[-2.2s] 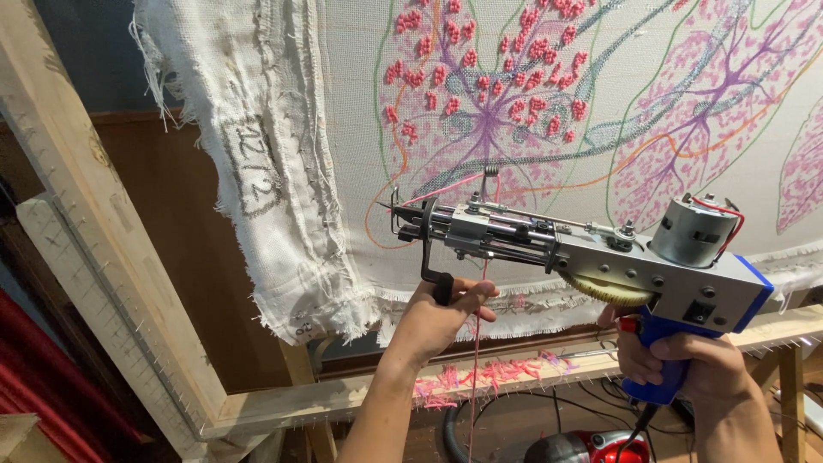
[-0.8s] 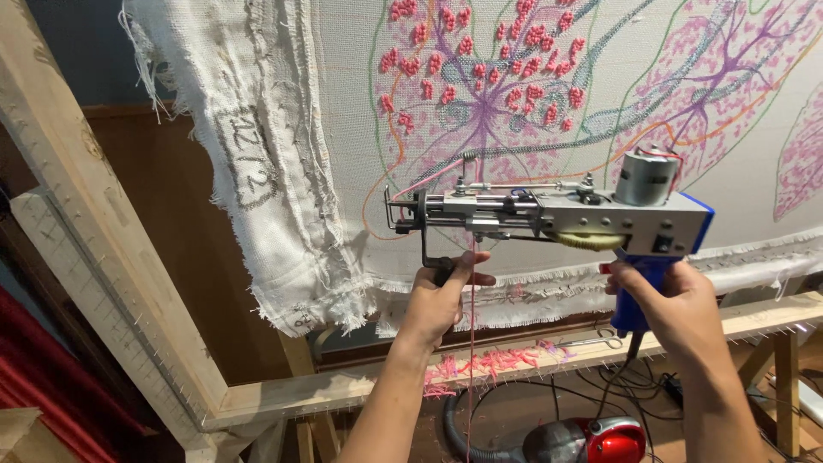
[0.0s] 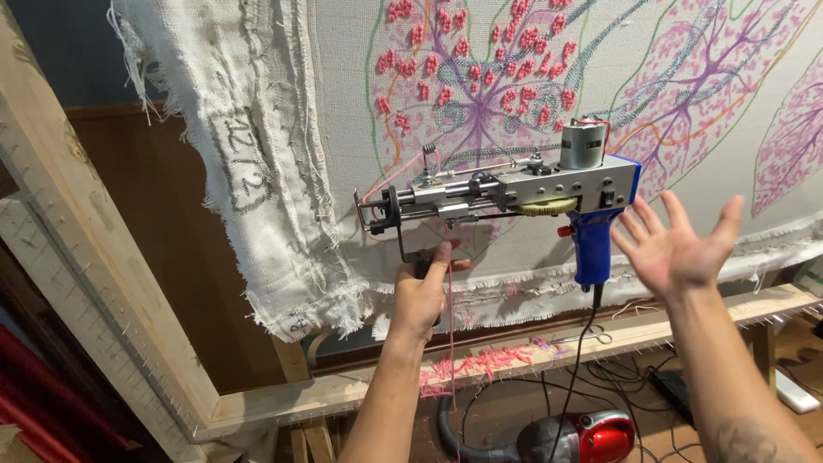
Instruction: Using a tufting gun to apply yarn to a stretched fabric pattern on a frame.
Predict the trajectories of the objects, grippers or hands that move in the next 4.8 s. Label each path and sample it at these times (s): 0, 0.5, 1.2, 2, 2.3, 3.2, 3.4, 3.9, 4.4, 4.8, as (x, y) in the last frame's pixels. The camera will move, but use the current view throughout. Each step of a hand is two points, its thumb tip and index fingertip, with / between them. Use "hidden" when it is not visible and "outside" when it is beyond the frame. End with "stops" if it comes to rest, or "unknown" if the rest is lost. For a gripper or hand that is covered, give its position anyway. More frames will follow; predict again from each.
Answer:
silver and blue tufting gun: (540, 192) (541, 183) (629, 178) (706, 177) (686, 182) (638, 191) (651, 194) (637, 172) (598, 166) (569, 159)
left hand: (444, 245)/(459, 245) (438, 244)/(455, 248) (504, 214)/(503, 211) (490, 193)/(480, 173) (547, 243)/(525, 237) (530, 232)/(530, 233) (529, 226)/(527, 231) (516, 224)/(515, 223) (508, 211)/(506, 219) (498, 195)/(488, 202)
right hand: (744, 204)/(664, 186) (614, 198)/(569, 197) (673, 216)/(634, 224) (760, 230)/(695, 248) (741, 234)/(686, 244) (703, 292)/(662, 263) (708, 303)/(671, 269) (691, 283)/(654, 250) (625, 279)/(601, 241) (587, 258)/(573, 237)

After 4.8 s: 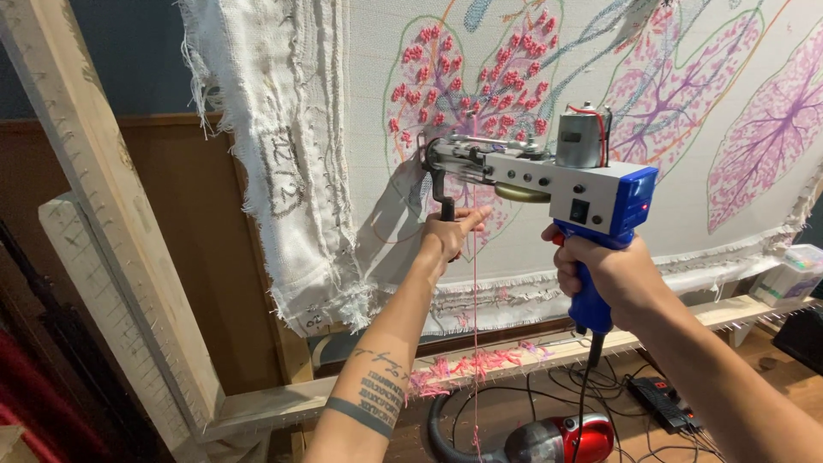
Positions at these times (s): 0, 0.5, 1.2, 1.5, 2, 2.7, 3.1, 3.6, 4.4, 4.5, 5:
silver and blue tufting gun: (547, 180) (557, 169) (622, 174) (629, 173) (596, 183) (559, 179) (551, 167) (579, 166) (601, 183) (594, 181) (562, 174)
left hand: (487, 210)/(477, 217) (492, 212)/(489, 211) (520, 226)/(520, 233) (521, 246)/(518, 248) (513, 245)/(508, 246) (493, 224)/(489, 227) (487, 214)/(485, 218) (501, 221)/(503, 211) (508, 255)/(505, 257) (505, 254)/(502, 257) (496, 232)/(490, 236)
right hand: (565, 253)/(554, 238) (582, 252)/(562, 219) (671, 265)/(631, 232) (685, 266)/(638, 237) (645, 269)/(606, 243) (584, 261)/(569, 239) (578, 252)/(564, 229) (619, 258)/(591, 223) (654, 268)/(613, 243) (647, 268)/(603, 239) (589, 259)/(574, 238)

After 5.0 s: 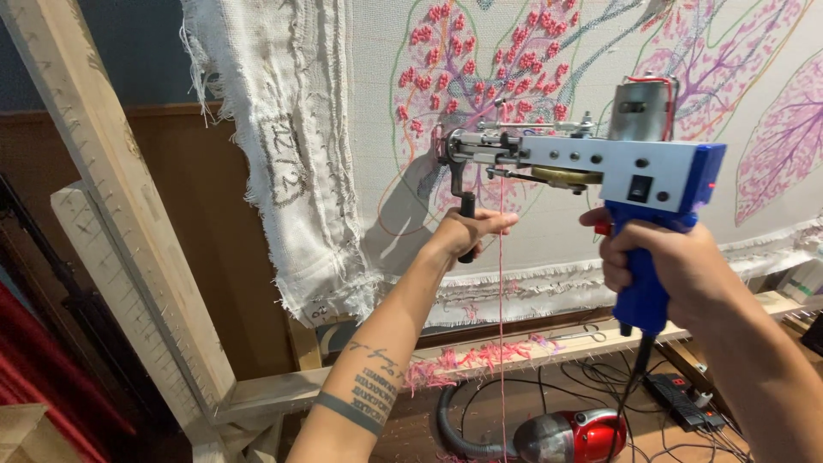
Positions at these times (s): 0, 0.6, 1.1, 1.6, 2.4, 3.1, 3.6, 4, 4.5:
silver and blue tufting gun: (585, 158) (575, 147) (618, 150) (658, 171) (711, 172) (681, 193) (657, 184) (639, 175) (664, 178)
left hand: (513, 220)/(507, 224) (502, 204)/(499, 209) (522, 210)/(527, 212) (548, 221)/(547, 227) (559, 241)/(554, 243) (554, 261)/(552, 262) (547, 227)/(551, 240) (540, 217)/(540, 234) (551, 221)/(552, 234)
right hand: (612, 249)/(596, 227) (598, 238)/(581, 216) (673, 249)/(628, 215) (706, 273)/(658, 233) (766, 279)/(703, 238) (743, 290)/(689, 260) (715, 280)/(657, 243) (691, 273)/(644, 243) (719, 280)/(664, 245)

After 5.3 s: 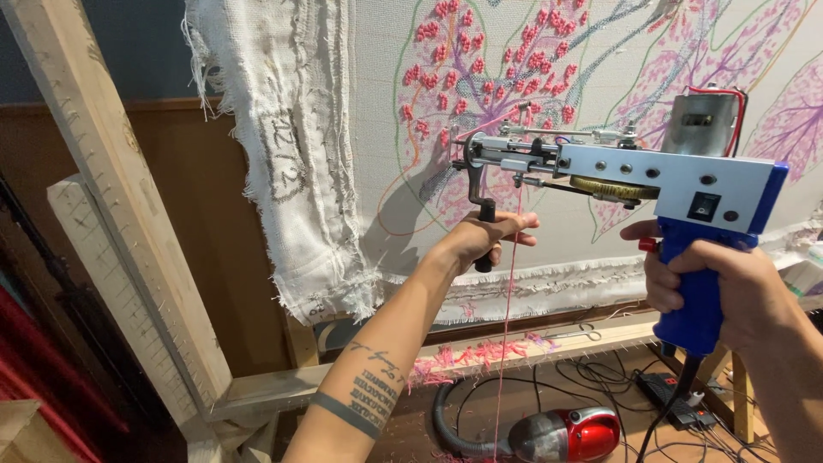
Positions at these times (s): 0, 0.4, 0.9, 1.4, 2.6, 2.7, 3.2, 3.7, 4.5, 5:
silver and blue tufting gun: (621, 168) (588, 162) (573, 155) (604, 168) (693, 191) (703, 188) (710, 187) stops
left hand: (531, 217)/(534, 229) (515, 207)/(516, 221) (504, 196)/(500, 205) (517, 210)/(525, 211) (450, 143)/(450, 144) (447, 145)/(448, 146) (469, 157)/(446, 158) (454, 164)/(455, 168) (464, 163)/(452, 169) (479, 180)/(453, 182)
right hand: (679, 266)/(630, 239) (624, 256)/(598, 228) (602, 247)/(579, 226) (646, 266)/(608, 226) (711, 278)/(667, 243) (717, 280)/(674, 243) (727, 283)/(681, 242) stops

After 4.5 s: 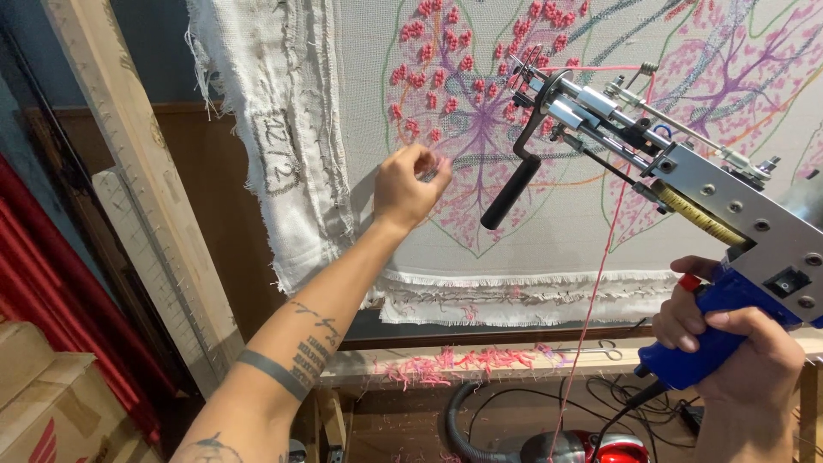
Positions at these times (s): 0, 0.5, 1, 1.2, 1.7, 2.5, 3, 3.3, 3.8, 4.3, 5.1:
silver and blue tufting gun: (714, 193) (713, 196) (695, 208) (671, 213) (622, 228) (617, 241) (625, 247) (634, 257) (624, 258) (605, 253) (568, 246)
left hand: (447, 163)/(435, 170) (463, 182)/(440, 183) (424, 157)/(379, 106) (421, 154)/(373, 106) (504, 236)/(517, 217) (515, 265)/(522, 251) (515, 260)/(536, 251) (525, 282)/(526, 290) (520, 277)/(529, 281) (494, 258)/(505, 262) (465, 259)/(474, 256)
right hand: (719, 315)/(676, 262) (720, 317)/(676, 264) (712, 327)/(665, 273) (697, 327)/(648, 273) (664, 326)/(615, 284) (669, 332)/(615, 293) (681, 339)/(630, 295) (697, 349)/(646, 288) (684, 347)/(634, 299) (658, 328)/(617, 286) (609, 313)/(565, 288)

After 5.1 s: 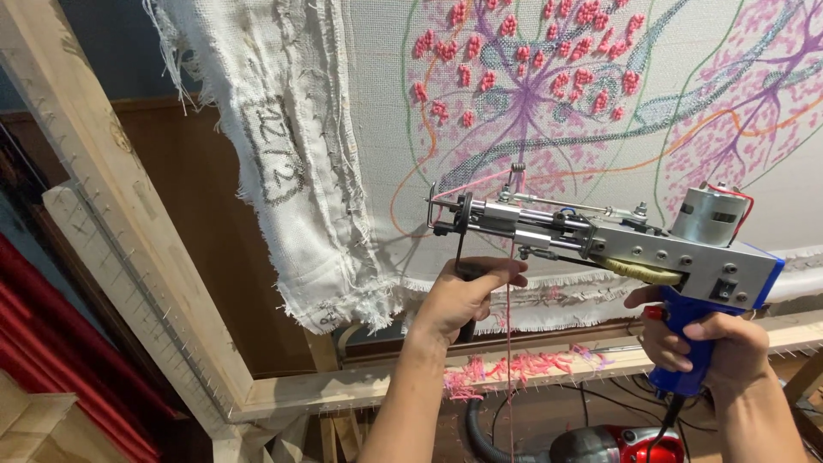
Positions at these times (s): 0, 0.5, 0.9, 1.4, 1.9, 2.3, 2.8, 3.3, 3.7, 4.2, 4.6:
silver and blue tufting gun: (639, 252) (645, 255) (640, 254) (664, 253) (732, 221) (716, 195) (697, 190) (673, 186) (696, 204) (711, 208) (691, 195)
left hand: (510, 271)/(521, 266) (525, 281)/(522, 291) (521, 291)/(517, 291) (528, 286)/(516, 263) (564, 259)/(553, 232) (558, 244)/(551, 223) (553, 242)/(546, 224) (554, 232)/(543, 224) (554, 244)/(548, 231) (556, 248)/(547, 232) (551, 241)/(543, 228)
right hand: (695, 332)/(630, 299) (711, 338)/(657, 290) (708, 342)/(650, 307) (750, 369)/(683, 319) (821, 382)/(733, 315) (793, 350)/(720, 290) (771, 343)/(702, 284) (735, 348)/(680, 284) (763, 364)/(701, 298) (779, 375)/(714, 301) (757, 354)/(694, 291)

